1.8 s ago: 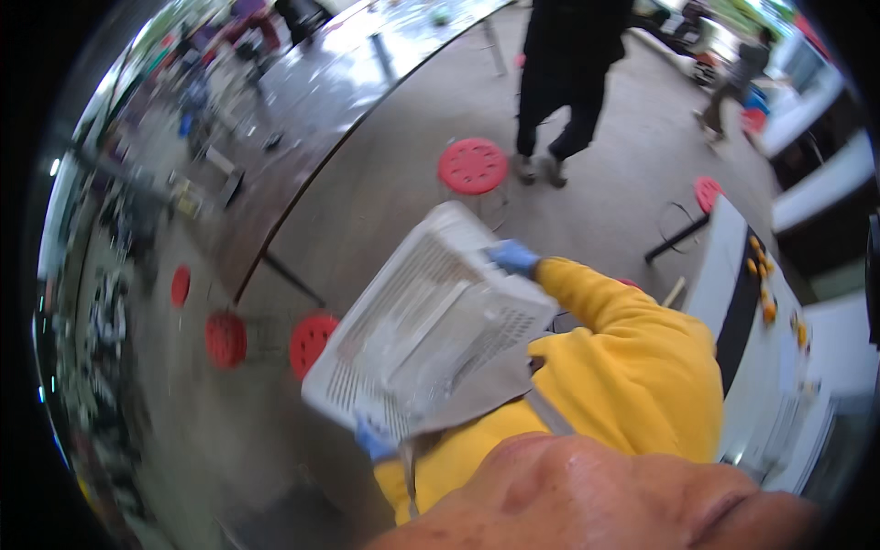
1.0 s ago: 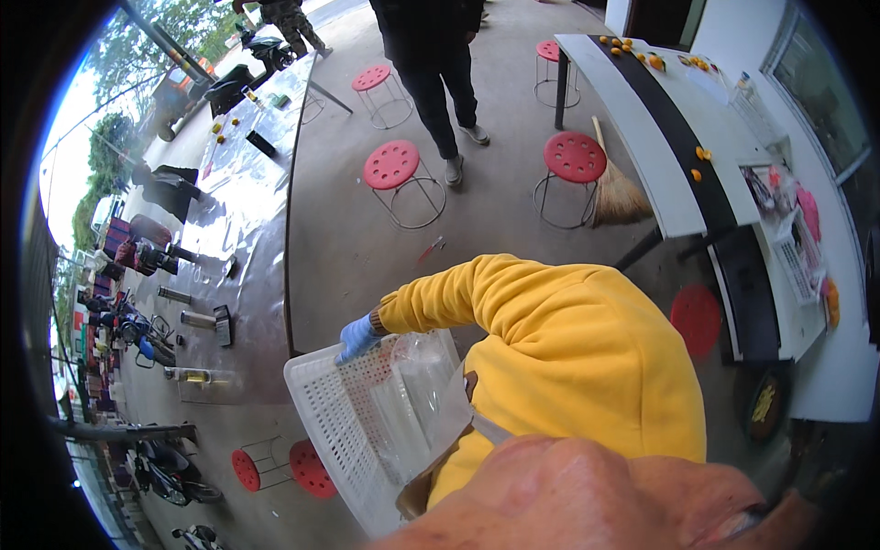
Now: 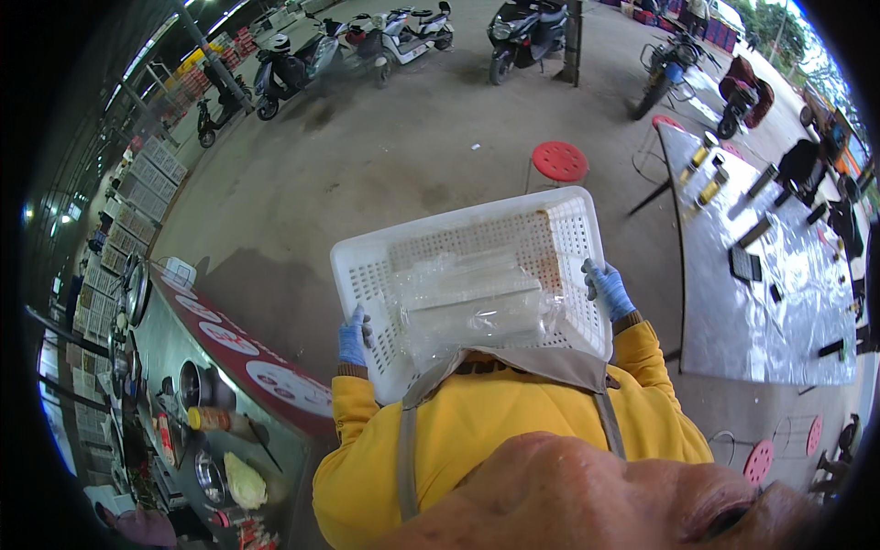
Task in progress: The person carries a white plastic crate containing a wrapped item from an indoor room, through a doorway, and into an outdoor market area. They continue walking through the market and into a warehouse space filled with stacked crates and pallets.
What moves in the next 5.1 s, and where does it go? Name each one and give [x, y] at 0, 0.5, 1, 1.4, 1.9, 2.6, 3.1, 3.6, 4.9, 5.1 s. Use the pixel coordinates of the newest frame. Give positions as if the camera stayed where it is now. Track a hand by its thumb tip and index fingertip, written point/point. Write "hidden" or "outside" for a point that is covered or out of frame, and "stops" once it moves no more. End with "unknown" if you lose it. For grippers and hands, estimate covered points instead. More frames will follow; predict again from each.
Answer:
white plastic crate with clear plastic wrap: [470, 289] [415, 138] [398, 62] [389, 30] [390, 4] outside outside outside outside outside
left hand: [357, 303]/[363, 317] [331, 150]/[336, 163] [332, 93]/[336, 101] [338, 45]/[339, 51] [350, 18]/[353, 23] outside outside outside outside outside
right hand: [585, 258]/[583, 268] [508, 120]/[507, 131] [451, 37]/[454, 45] [444, 17]/[445, 24] outside outside outside outside outside outside

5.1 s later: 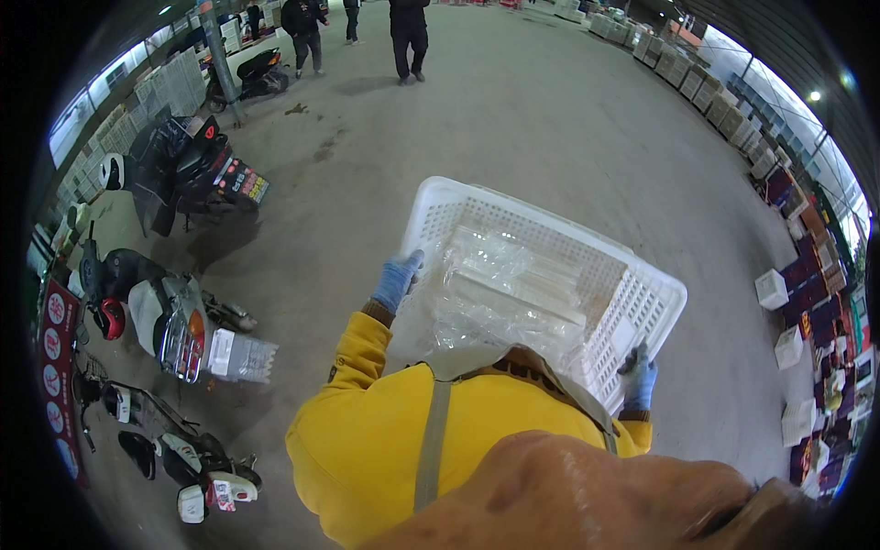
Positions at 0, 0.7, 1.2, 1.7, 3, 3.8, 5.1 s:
white plastic crate with clear plastic wrap: [531, 286] [599, 205] [629, 174] [631, 168] [647, 160] [649, 145] [650, 111]
left hand: [423, 255]/[423, 270] [521, 181]/[522, 192] [572, 129]/[567, 137] [566, 131]/[563, 141] [602, 132]/[600, 140] [602, 124]/[601, 131] [615, 87]/[612, 92]
right hand: [645, 345]/[636, 355] [666, 240]/[659, 248] [677, 219]/[671, 225] [681, 197]/[675, 206] [692, 189]/[688, 194] [692, 166]/[689, 172] [686, 136]/[683, 139]

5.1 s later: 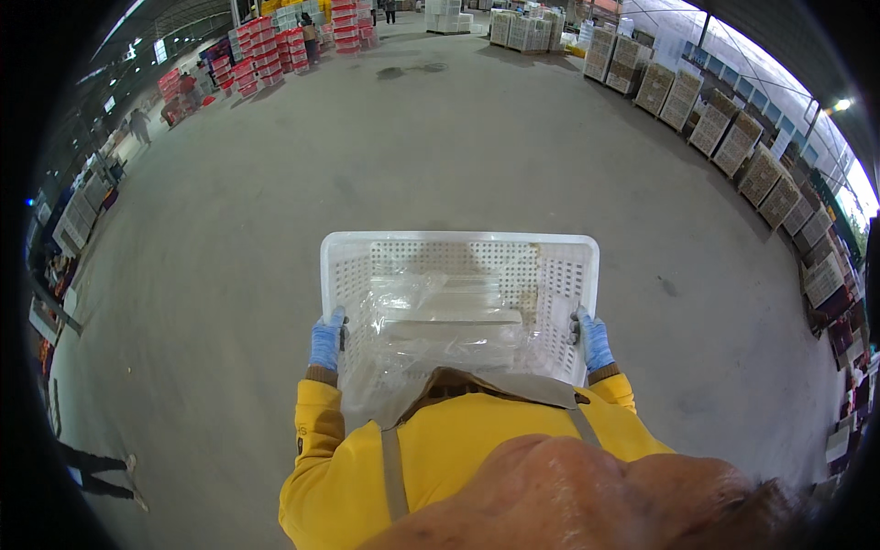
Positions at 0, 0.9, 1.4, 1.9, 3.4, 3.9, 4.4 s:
white plastic crate with clear plastic wrap: [461, 311] [441, 206] [419, 173] [417, 136] [419, 69] [426, 61] [419, 49]
left hand: [342, 306]/[345, 319] [348, 209]/[350, 220] [337, 186]/[339, 198] [348, 139]/[349, 149] [377, 74]/[377, 80] [392, 59]/[392, 63] [388, 51]/[389, 55]
right hand: [580, 307]/[574, 318] [538, 203]/[535, 215] [507, 161]/[506, 172] [492, 136]/[490, 145] [464, 64]/[464, 70] [467, 61]/[465, 65] [451, 45]/[452, 49]

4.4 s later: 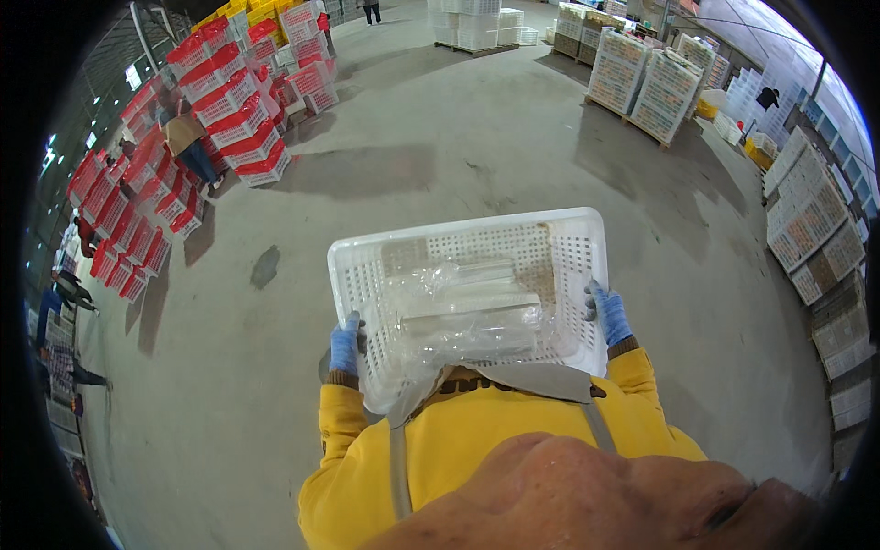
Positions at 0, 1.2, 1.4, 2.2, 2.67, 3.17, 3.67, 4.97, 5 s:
white plastic crate with clear plastic wrap: [470, 300] [452, 67] [454, 57] [422, 30] [416, 19] [406, 12] [401, 6] outside outside
left hand: [355, 305]/[362, 318] [402, 74]/[404, 82] [410, 59]/[410, 65] [391, 35]/[392, 40] [389, 23]/[390, 27] [381, 14]/[382, 17] [380, 8]/[381, 10] outside outside
right hand: [593, 282]/[589, 292] [502, 65]/[503, 71] [501, 56]/[501, 62] [453, 25]/[454, 29] [439, 15]/[440, 18] [423, 8]/[424, 12] [419, 3]/[419, 6] outside outside

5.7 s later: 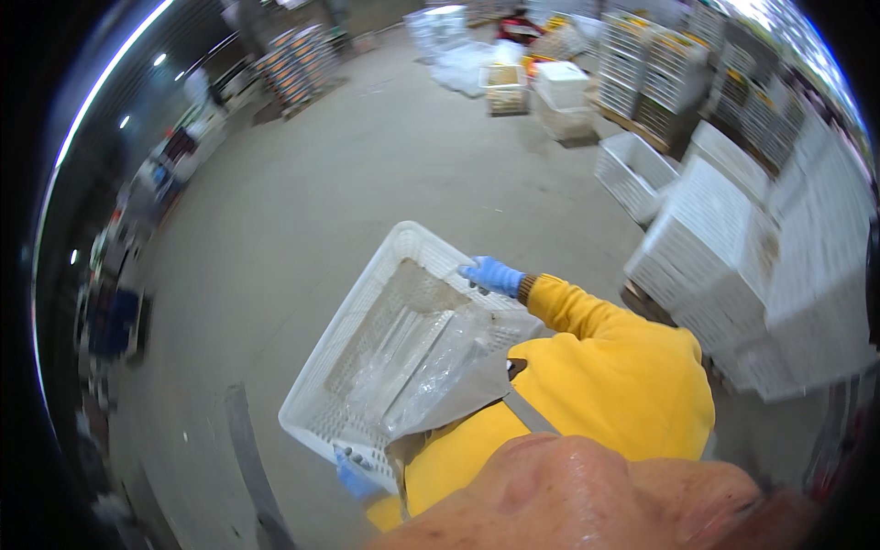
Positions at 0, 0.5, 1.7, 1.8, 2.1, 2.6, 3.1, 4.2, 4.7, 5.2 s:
white plastic crate with clear plastic wrap: [404, 351] [276, 257] [203, 219] [195, 223] [185, 227] [176, 212] [169, 200] [170, 173] [174, 159] [180, 148]
left hand: [336, 449]/[353, 450] [233, 307]/[241, 315] [178, 261]/[184, 265] [174, 264]/[179, 267] [167, 263]/[172, 266] [159, 239]/[162, 243] [154, 225]/[157, 227] [157, 190]/[159, 192] [161, 175]/[163, 177] [167, 162]/[169, 164]
right hand: [462, 273]/[465, 275] [343, 192]/[349, 201] [230, 176]/[234, 180] [219, 179]/[223, 183] [206, 188]/[210, 190] [198, 178]/[202, 182] [187, 171]/[190, 173] [187, 151]/[189, 153] [189, 140]/[191, 142] [194, 132]/[195, 133]

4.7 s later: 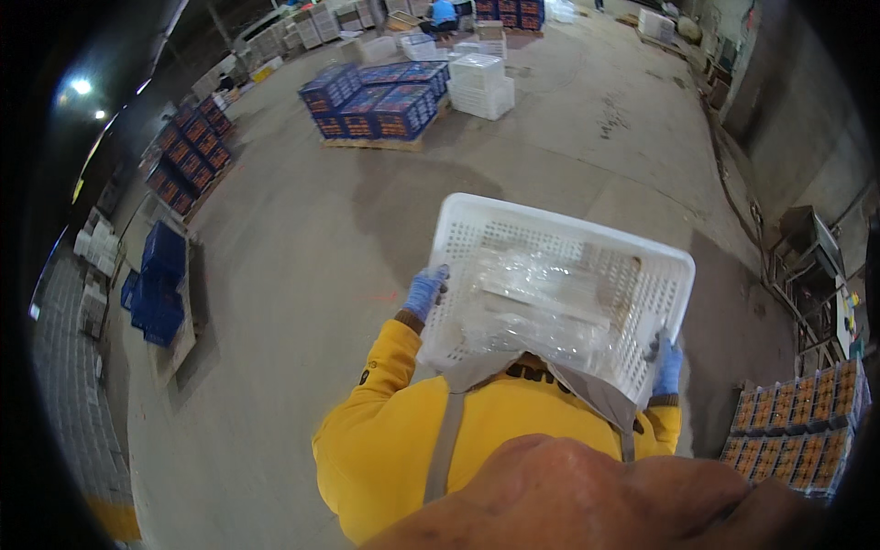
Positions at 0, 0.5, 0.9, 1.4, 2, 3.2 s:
white plastic crate with clear plastic wrap: [553, 294] [611, 178] [640, 118] [644, 80] [639, 47] [624, 17]
left hand: [445, 267]/[446, 277] [533, 146]/[530, 157] [589, 95]/[587, 104] [604, 63]/[602, 68] [603, 36]/[604, 41] [602, 10]/[602, 13]
right hand: [664, 329]/[657, 335] [690, 215]/[685, 224] [706, 152]/[702, 159] [694, 102]/[693, 109] [676, 58]/[675, 63] [649, 23]/[649, 26]

